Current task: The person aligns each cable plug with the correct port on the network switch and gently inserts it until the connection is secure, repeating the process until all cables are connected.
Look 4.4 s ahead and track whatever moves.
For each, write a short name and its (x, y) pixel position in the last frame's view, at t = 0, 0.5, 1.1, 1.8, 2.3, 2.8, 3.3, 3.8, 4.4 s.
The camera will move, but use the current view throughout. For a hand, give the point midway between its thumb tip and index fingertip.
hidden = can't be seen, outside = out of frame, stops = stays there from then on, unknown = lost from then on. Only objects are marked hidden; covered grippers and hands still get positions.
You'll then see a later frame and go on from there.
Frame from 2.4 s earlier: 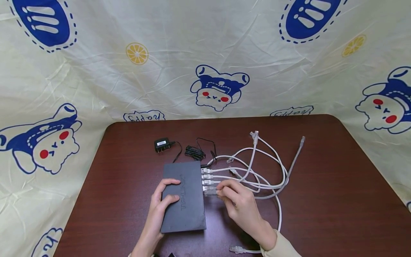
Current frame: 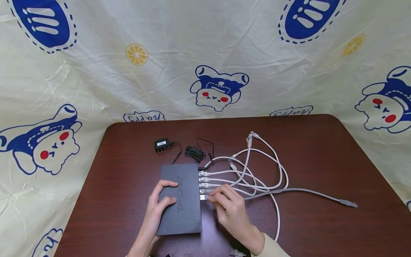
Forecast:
right hand: (216, 198) (213, 198) (228, 176) (239, 162) (242, 165) (240, 168) (240, 171) (239, 170) (236, 171)

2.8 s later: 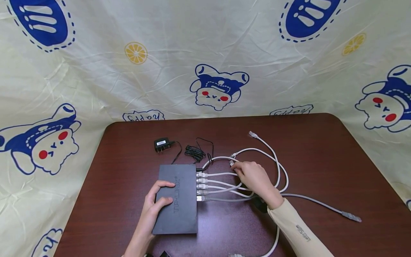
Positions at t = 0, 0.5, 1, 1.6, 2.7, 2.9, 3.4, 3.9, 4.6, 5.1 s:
white ethernet cable: (279, 177) (278, 177) (279, 177) (279, 178) (279, 178) (278, 178) (278, 179) (281, 181) (291, 184) (279, 196)
right hand: (240, 168) (240, 171) (239, 169) (236, 171) (234, 165) (234, 163) (237, 157) (247, 151) (256, 144) (239, 161)

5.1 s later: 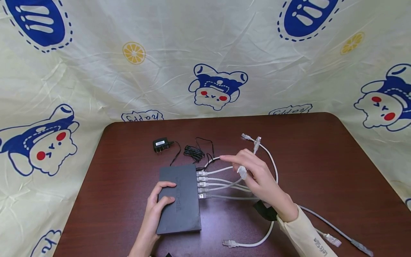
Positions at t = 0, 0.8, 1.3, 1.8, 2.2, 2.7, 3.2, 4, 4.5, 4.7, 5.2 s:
dark gray network switch: (179, 198) (177, 196) (177, 191) (177, 190) (178, 191) (179, 194) (179, 198) (178, 196) (179, 194) stops
white ethernet cable: (277, 196) (262, 180) (257, 170) (256, 167) (256, 167) (259, 168) (265, 176) (269, 183) (268, 184) (267, 184) (263, 177)
right hand: (238, 161) (229, 186) (227, 194) (227, 198) (223, 205) (227, 197) (231, 176) (237, 176) (235, 183) (233, 184) (228, 189)

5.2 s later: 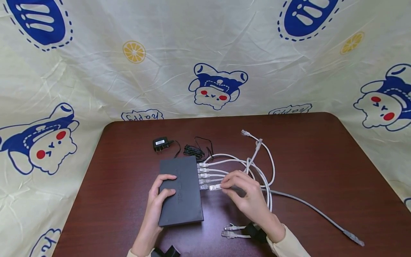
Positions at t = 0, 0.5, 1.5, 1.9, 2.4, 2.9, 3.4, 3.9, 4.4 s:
dark gray network switch: (180, 191) (182, 189) (183, 183) (184, 179) (185, 178) (188, 181) (191, 182) (195, 185) (199, 193)
white ethernet cable: (263, 176) (261, 171) (262, 167) (263, 165) (265, 164) (272, 167) stops
left hand: (183, 182) (185, 181) (186, 175) (186, 171) (188, 170) (191, 174) (194, 175) (198, 177) (200, 185)
right hand: (228, 188) (222, 192) (219, 187) (219, 184) (221, 182) (219, 189) (216, 194) (217, 198) (221, 204)

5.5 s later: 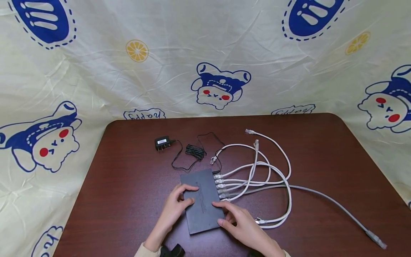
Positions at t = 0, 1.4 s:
dark gray network switch: (202, 201) (203, 191)
left hand: (204, 193) (206, 183)
right hand: (222, 211) (222, 201)

